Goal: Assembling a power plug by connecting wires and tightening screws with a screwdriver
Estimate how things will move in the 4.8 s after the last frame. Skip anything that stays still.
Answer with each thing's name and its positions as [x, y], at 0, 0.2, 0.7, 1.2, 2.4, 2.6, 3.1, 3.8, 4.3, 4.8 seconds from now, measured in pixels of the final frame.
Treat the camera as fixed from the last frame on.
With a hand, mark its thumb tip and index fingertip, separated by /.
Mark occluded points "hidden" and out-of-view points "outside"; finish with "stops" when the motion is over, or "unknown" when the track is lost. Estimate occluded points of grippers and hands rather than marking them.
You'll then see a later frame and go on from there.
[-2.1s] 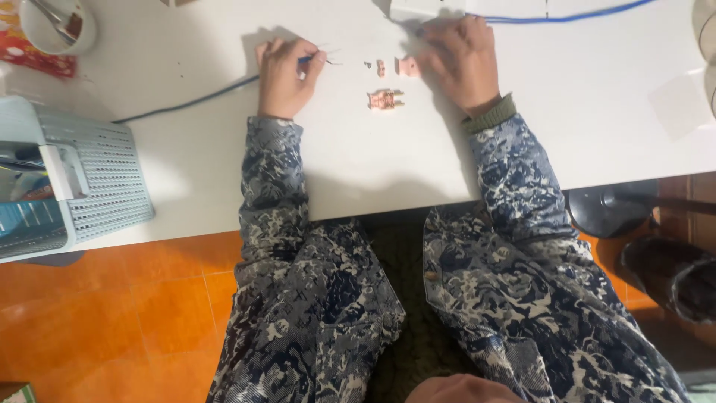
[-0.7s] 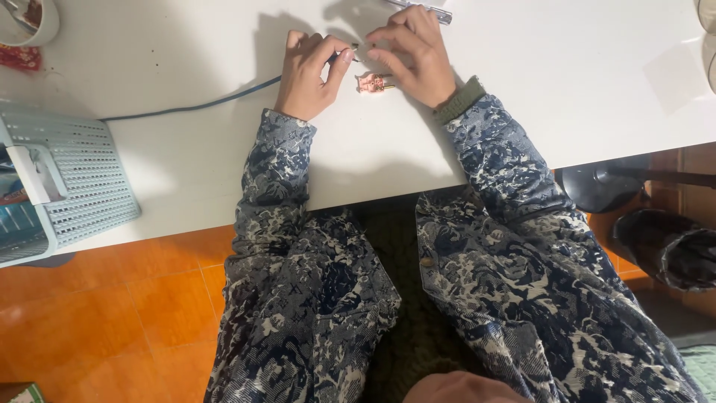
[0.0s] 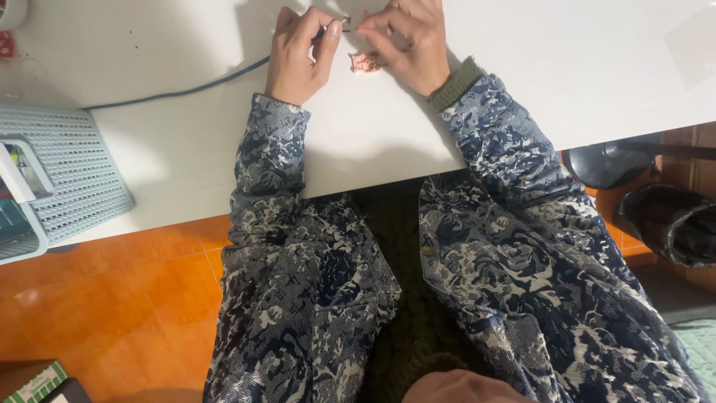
brass plug pin: [380, 52] [380, 52] [380, 50] [380, 49] [387, 29] [384, 31] [382, 35] [380, 45] [380, 52] [381, 52]
left hand: [337, 26]/[330, 39] [356, 58]/[335, 36] [368, 63]/[358, 56] [364, 47]/[361, 56] [350, 38]/[346, 50] [348, 35]/[348, 51] [354, 38]/[351, 53] [361, 50]/[360, 53] [368, 70]/[363, 68] [360, 68]/[367, 57]
right hand: [359, 29]/[364, 28] [379, 35]/[382, 25] [382, 53]/[385, 46] [378, 58]/[383, 49] [380, 35]/[380, 25] [380, 36]/[378, 27] [377, 38]/[376, 30] [370, 56]/[373, 42] [375, 59]/[380, 51] [384, 57]/[380, 49]

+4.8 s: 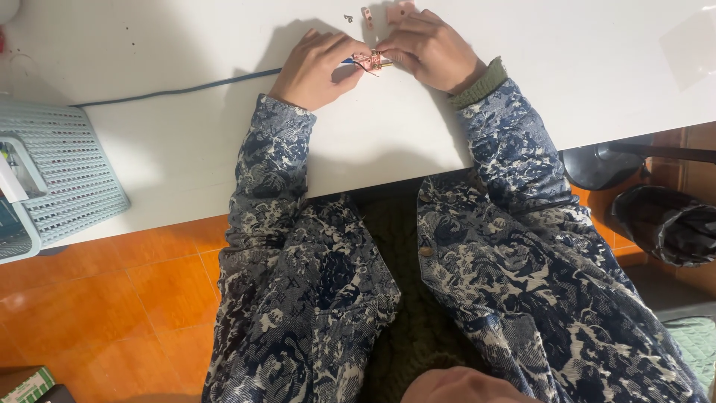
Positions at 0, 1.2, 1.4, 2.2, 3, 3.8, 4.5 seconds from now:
left hand: [359, 67]/[366, 56] [361, 69]/[363, 64] [362, 68]/[363, 62] [361, 78]/[362, 68] stops
right hand: [382, 57]/[378, 49] [381, 56]/[378, 43] [371, 58]/[369, 46] [369, 62]/[367, 50] [367, 64]/[376, 47] [369, 63]/[377, 52] [375, 77]/[378, 67]

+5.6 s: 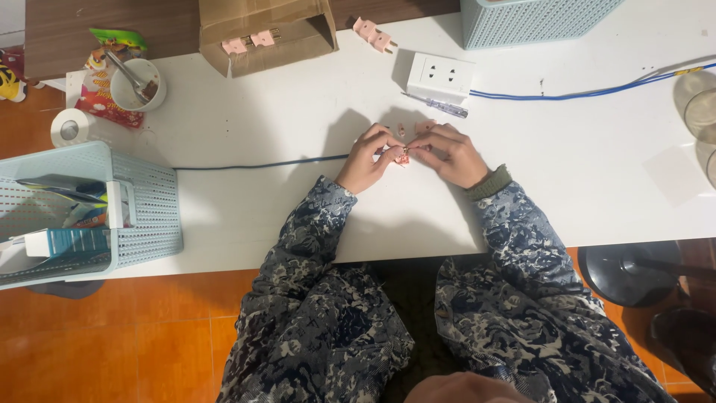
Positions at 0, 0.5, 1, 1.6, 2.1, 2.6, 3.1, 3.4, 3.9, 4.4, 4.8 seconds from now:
left hand: [402, 147]/[401, 150] [402, 157]/[401, 150] [395, 164]/[394, 161] [397, 156]/[393, 154] [397, 154]/[393, 153] [398, 154]/[394, 154] [403, 156]/[401, 152] [398, 159]/[399, 144] stops

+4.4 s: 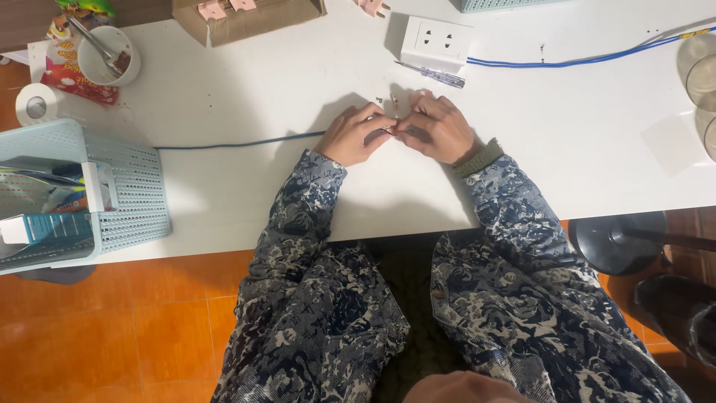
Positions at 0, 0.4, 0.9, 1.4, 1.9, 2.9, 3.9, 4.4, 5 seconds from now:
left hand: [387, 138]/[394, 127] [388, 138]/[393, 128] [387, 137]/[393, 127] [388, 138]/[393, 126] [388, 137]/[393, 126] [387, 138]/[394, 126] [391, 138]/[398, 112] [387, 112]/[382, 94] [390, 141]/[390, 126]
right hand: [397, 135]/[399, 127] [396, 133]/[403, 125] [397, 136]/[399, 127] [398, 134]/[404, 126] [398, 135]/[401, 126] [398, 133]/[403, 125] [397, 134]/[401, 124] [435, 97]/[440, 83] [438, 87]/[437, 87]

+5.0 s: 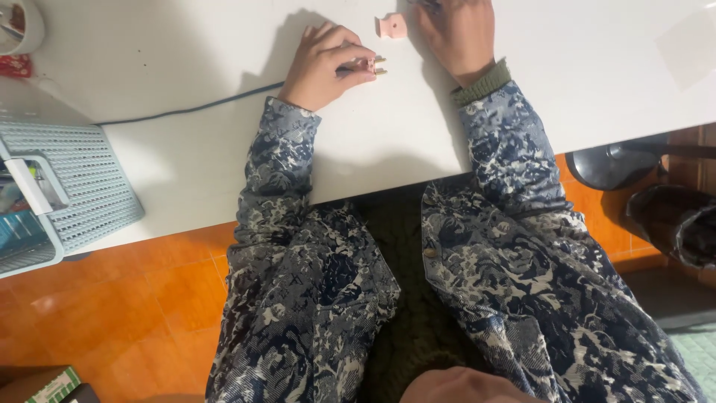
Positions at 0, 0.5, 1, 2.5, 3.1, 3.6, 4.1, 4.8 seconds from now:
dark blue power cable: [224, 102] [227, 94] [234, 91] [224, 90] [230, 87] [228, 86] stops
pink plug base: [365, 66] [378, 69] [386, 69] [373, 63] [376, 59] stops
clear-handled tester screwdriver: [425, 2] [444, 2] [432, 26] [400, 33] [402, 26] [398, 39] [388, 44] [388, 38]
brass plug pin: [379, 59] [392, 62] [400, 63] hidden hidden hidden hidden hidden
brass plug pin: [380, 72] [394, 76] [401, 76] [389, 68] [392, 62] [395, 62] [394, 63] hidden
left hand: [373, 78]/[372, 58] [384, 84]/[380, 64] [394, 82]/[384, 68] [382, 75]/[369, 63] [386, 67]/[367, 57] [390, 73]/[377, 57] [386, 71]/[371, 58] [383, 66]/[370, 56]
right hand: [428, 1]/[428, 1] [440, 8]/outside [431, 30]/outside [400, 37]/outside [406, 28]/[400, 21] [400, 42]/[386, 10] [392, 41]/[379, 14] [391, 39]/[375, 13]

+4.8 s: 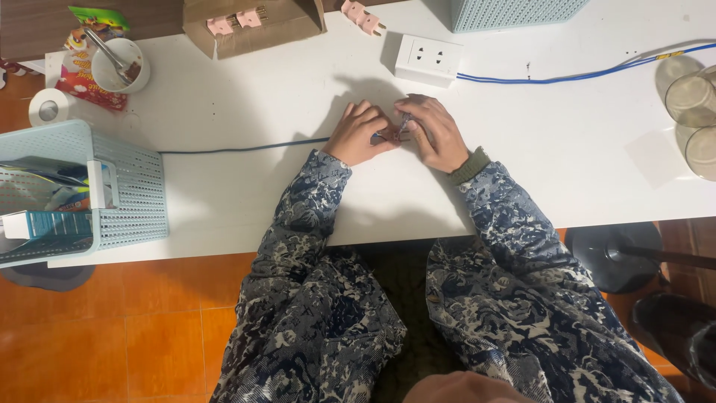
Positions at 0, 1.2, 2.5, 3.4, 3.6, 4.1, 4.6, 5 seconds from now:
pink plug base: [392, 134] [392, 135] [393, 135] [395, 138] [395, 139] [397, 134] [395, 125] [397, 116]
pink plug cover: hidden hidden [394, 133] [395, 136] [395, 137] [397, 131] [395, 122] [396, 113]
clear-handled tester screwdriver: [405, 121] [409, 123] [427, 122] [420, 131] [419, 132] [419, 131] [420, 123] [420, 116]
left hand: [397, 144]/[387, 136] [400, 146]/[390, 136] [384, 147]/[381, 132] [385, 145]/[384, 133] [387, 147]/[384, 134] [394, 136]/[393, 123] [396, 126]/[399, 103] [394, 123]/[402, 102]
right hand: [407, 123]/[396, 105] [404, 128]/[398, 106] [392, 143]/[397, 125] [394, 147]/[400, 128] [395, 148]/[401, 130] [396, 143]/[399, 124] [395, 132]/[400, 111] [400, 123]/[405, 109]

